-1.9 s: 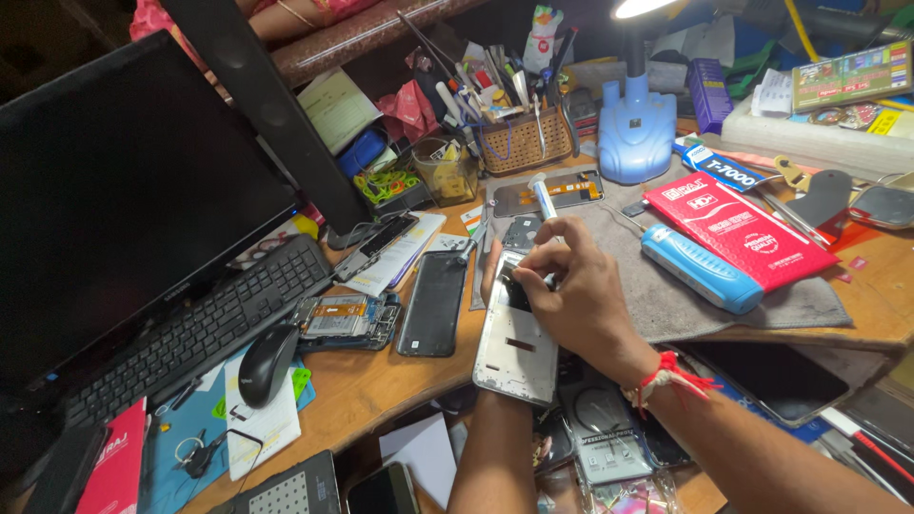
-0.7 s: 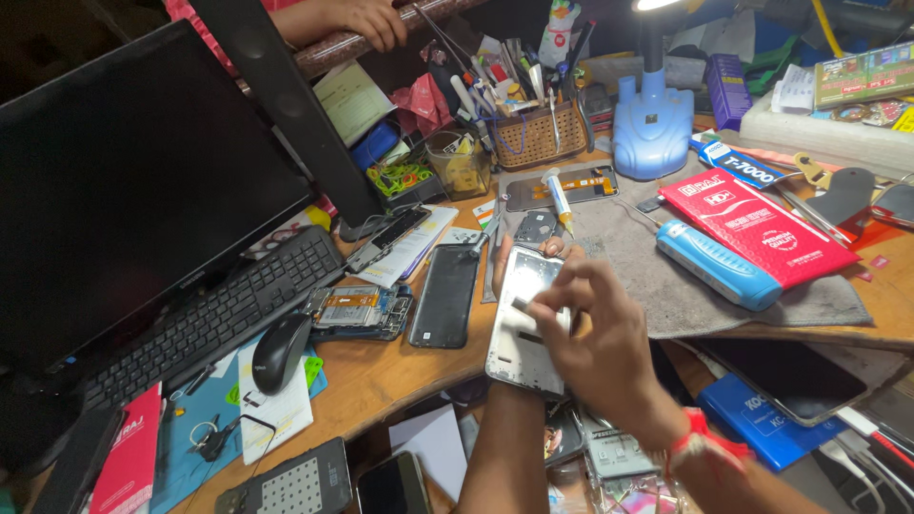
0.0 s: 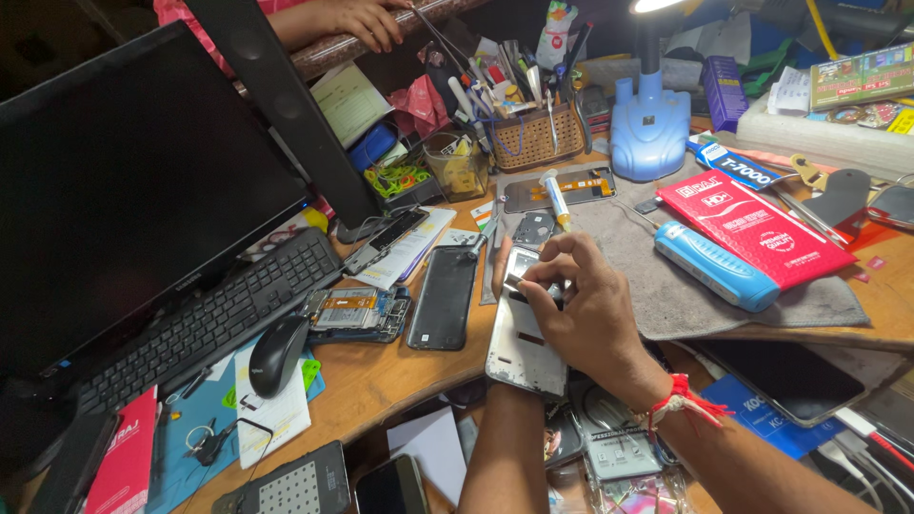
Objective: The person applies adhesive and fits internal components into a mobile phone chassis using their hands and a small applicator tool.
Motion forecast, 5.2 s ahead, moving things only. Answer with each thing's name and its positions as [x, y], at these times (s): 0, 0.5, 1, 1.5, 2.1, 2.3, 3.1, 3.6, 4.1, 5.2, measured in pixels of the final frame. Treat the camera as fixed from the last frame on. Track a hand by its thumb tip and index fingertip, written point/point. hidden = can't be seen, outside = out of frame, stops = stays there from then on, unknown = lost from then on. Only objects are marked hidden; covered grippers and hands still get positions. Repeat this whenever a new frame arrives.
silver phone chassis: [527, 326] [525, 325] [519, 318] [522, 321] [520, 321] [521, 310] [515, 315] [518, 306] stops
small metal scraper blade: [513, 283] [516, 333] [492, 353] [502, 315] [500, 319] [490, 342] [503, 351] [472, 359] [469, 368] [464, 361]
left hand: [500, 246]/[546, 253] [500, 240]/[543, 260] [495, 240]/[542, 260] [499, 236]/[543, 260] [499, 236]/[544, 262] [500, 227]/[546, 254] [499, 233]/[542, 261] [511, 227]/[553, 259] [530, 227]/[552, 266] [531, 228]/[555, 272]
right hand: [526, 287]/[549, 255] [529, 339]/[550, 308] [508, 355]/[525, 329] [518, 320]/[542, 296] [514, 324]/[540, 299] [503, 348]/[521, 321] [518, 353]/[509, 341] [487, 370]/[487, 357] [489, 367]/[481, 360] [479, 368]/[478, 359]

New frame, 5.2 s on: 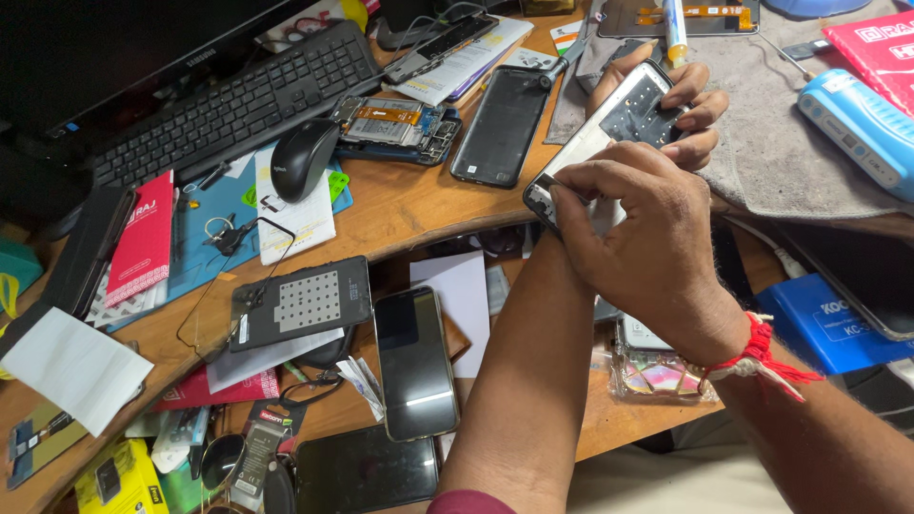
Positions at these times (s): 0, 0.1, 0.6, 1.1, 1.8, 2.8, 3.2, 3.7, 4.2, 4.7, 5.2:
silver phone chassis: [607, 144] [607, 147] [604, 140] [606, 147] [606, 151] [606, 148] [607, 146] [605, 150] [610, 158] [628, 149] [685, 116]
small metal scraper blade: [546, 183] [546, 185] [531, 195] [545, 201] [540, 192] [536, 194] [543, 184] [535, 207] [730, 90] [781, 150] [781, 150]
left hand: [660, 35]/[671, 105] [660, 37]/[671, 108] [653, 41]/[664, 110] [645, 39]/[660, 104] [650, 37]/[662, 101] [640, 39]/[655, 104] [640, 43]/[656, 105] [642, 48]/[663, 109] [631, 41]/[661, 94] [609, 50]/[664, 62] [543, 55]/[647, 13]
right hand: [562, 194]/[564, 183] [562, 196]/[564, 187] [542, 206]/[543, 192] [570, 198]/[554, 193] [556, 197]/[556, 188] [546, 209]/[551, 199] [555, 195]/[562, 189] [551, 208]/[544, 203] [751, 95]/[762, 85] [669, 232]/[592, 147] [598, 91]/[676, 51]

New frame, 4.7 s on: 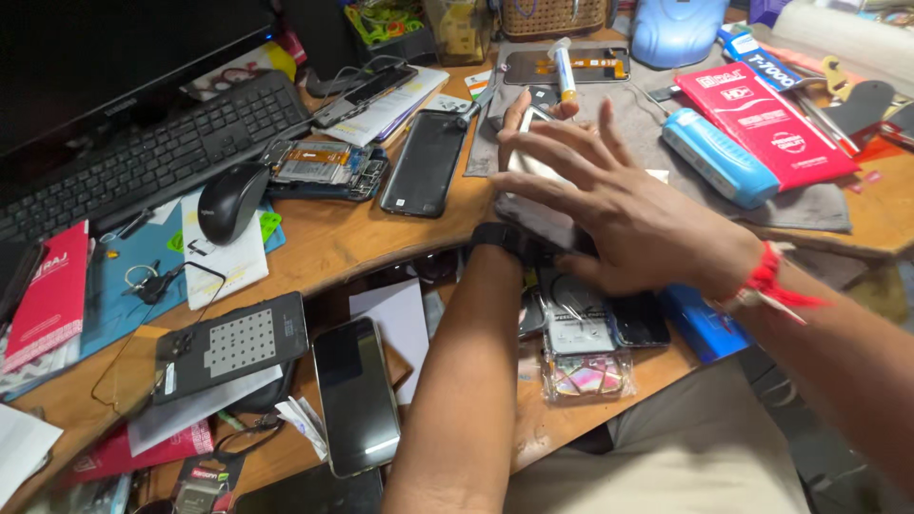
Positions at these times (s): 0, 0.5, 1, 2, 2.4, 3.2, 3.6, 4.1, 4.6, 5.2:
silver phone chassis: [543, 178] [583, 149] [572, 147] [579, 152] [579, 154] [577, 161] [579, 154] [581, 159] [579, 160] [590, 165]
thin wooden-handled brush: hidden hidden hidden [682, 119] [654, 92] [606, 44] [578, 49] [580, 51] [555, 61] [601, 76]
left hand: [517, 96]/[563, 105] [461, 101]/[542, 67] [457, 97]/[535, 73] [464, 109]/[548, 86] [461, 109]/[552, 86] [466, 112]/[552, 92] [478, 105]/[551, 85] [485, 106]/[551, 97] [490, 112]/[561, 104] [499, 108]/[550, 99]
right hand: [575, 245]/[502, 177] [509, 130]/[570, 97] outside [680, 128]/[650, 107] [690, 442]/[661, 418] [561, 77]/[568, 70] [547, 73]/[549, 75] [551, 73]/[549, 80] [538, 83]/[558, 91] [592, 82]/[609, 99]

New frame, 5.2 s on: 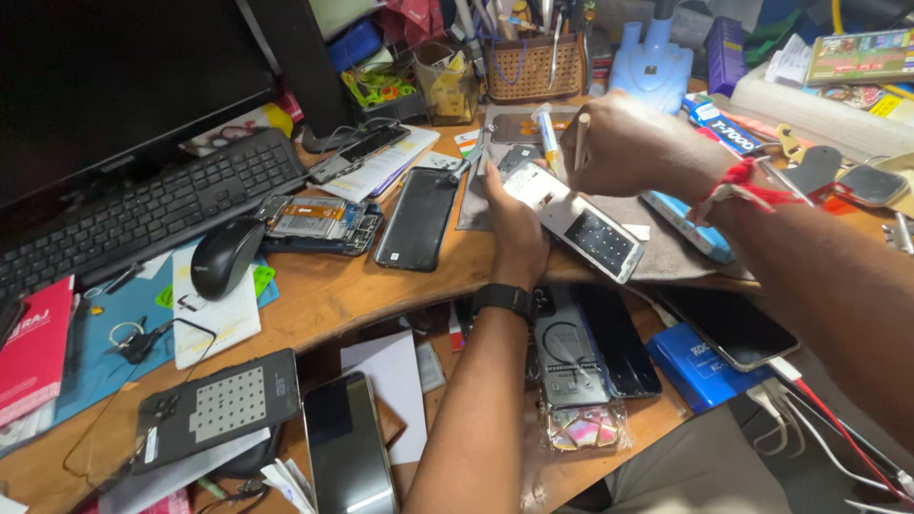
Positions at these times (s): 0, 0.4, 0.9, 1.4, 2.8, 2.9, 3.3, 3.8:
thin wooden-handled brush: [581, 144] [594, 163] [622, 167] [639, 188] [642, 214] [653, 200] [651, 195] [660, 213]
right hand: [574, 149]/[589, 164] [597, 195]/[600, 197] [619, 192]/[617, 199] [622, 205]/[629, 206] [613, 242]/[634, 240] [646, 229]/[650, 233] [626, 220]/[643, 222] [637, 240]/[648, 246]

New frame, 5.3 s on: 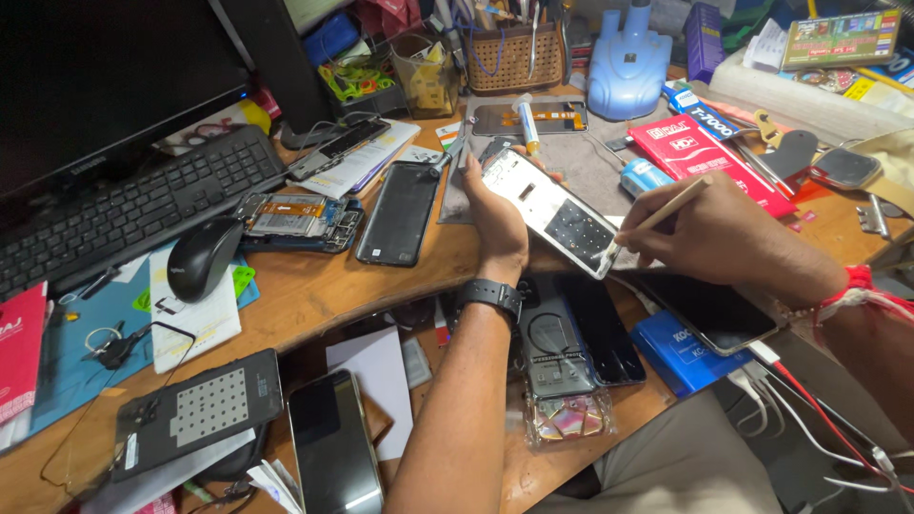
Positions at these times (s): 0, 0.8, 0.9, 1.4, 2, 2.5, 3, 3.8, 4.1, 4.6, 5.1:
thin wooden-handled brush: [658, 216] [643, 222] [647, 232] [646, 234] [632, 245] [616, 225] [568, 207] [545, 184] [523, 145] [540, 146] [551, 130]
left hand: [467, 160]/[521, 156] [467, 160]/[522, 155] [467, 158]/[522, 154] [465, 160]/[519, 153] [478, 159]/[523, 138] [482, 159]/[522, 137] [478, 163]/[519, 136] [430, 168]/[514, 143] [437, 170]/[499, 138] [440, 172]/[502, 140] [444, 170]/[508, 140]
right hand: [615, 239]/[623, 240] [607, 248]/[616, 245] [607, 264]/[611, 267] [606, 256]/[614, 260] [604, 281]/[593, 274] [587, 257]/[577, 256] [547, 234]/[541, 226] [546, 214]/[542, 221] [502, 172]/[499, 167] [505, 159]/[500, 157] [520, 134]/[527, 136]

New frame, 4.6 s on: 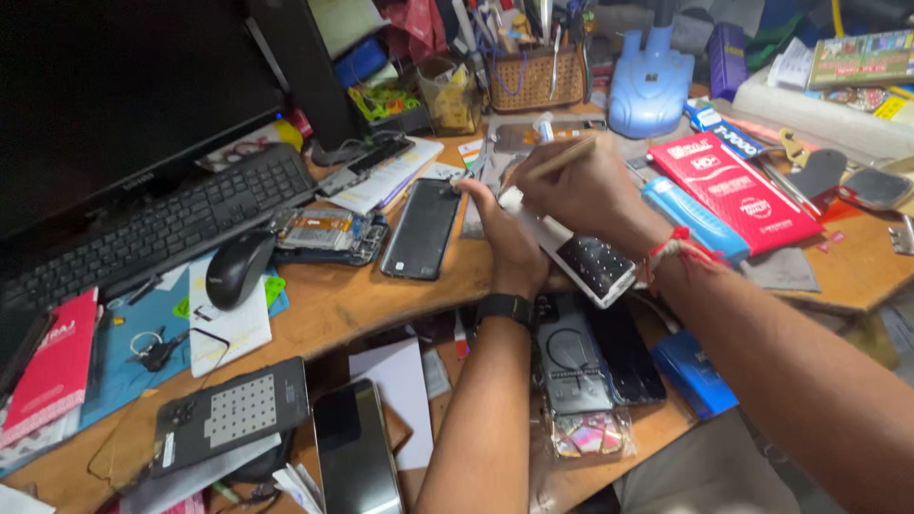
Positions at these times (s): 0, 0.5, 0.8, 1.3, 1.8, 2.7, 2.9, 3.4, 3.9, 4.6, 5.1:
thin wooden-handled brush: [553, 166] [564, 150] [563, 150] [579, 150] [564, 164] [568, 162] [559, 169] [569, 169] [562, 172] [576, 172] [592, 157]
left hand: [457, 188]/[517, 158] [461, 187]/[523, 158] [467, 183]/[531, 163] [473, 184]/[535, 162] [466, 188]/[506, 162] [471, 189]/[539, 169] [465, 190]/[518, 169] [465, 188]/[518, 161] [466, 190]/[510, 165] [469, 189]/[523, 161] [476, 179]/[549, 170]
right hand: [519, 178]/[515, 176] [534, 154]/[541, 155] [534, 155]/[548, 166] [545, 152]/[559, 153] [529, 172]/[539, 170] [535, 177]/[538, 173] [522, 191]/[520, 186] [535, 203]/[534, 192] [523, 198]/[522, 191] [533, 186]/[531, 180] [556, 174]/[568, 173]

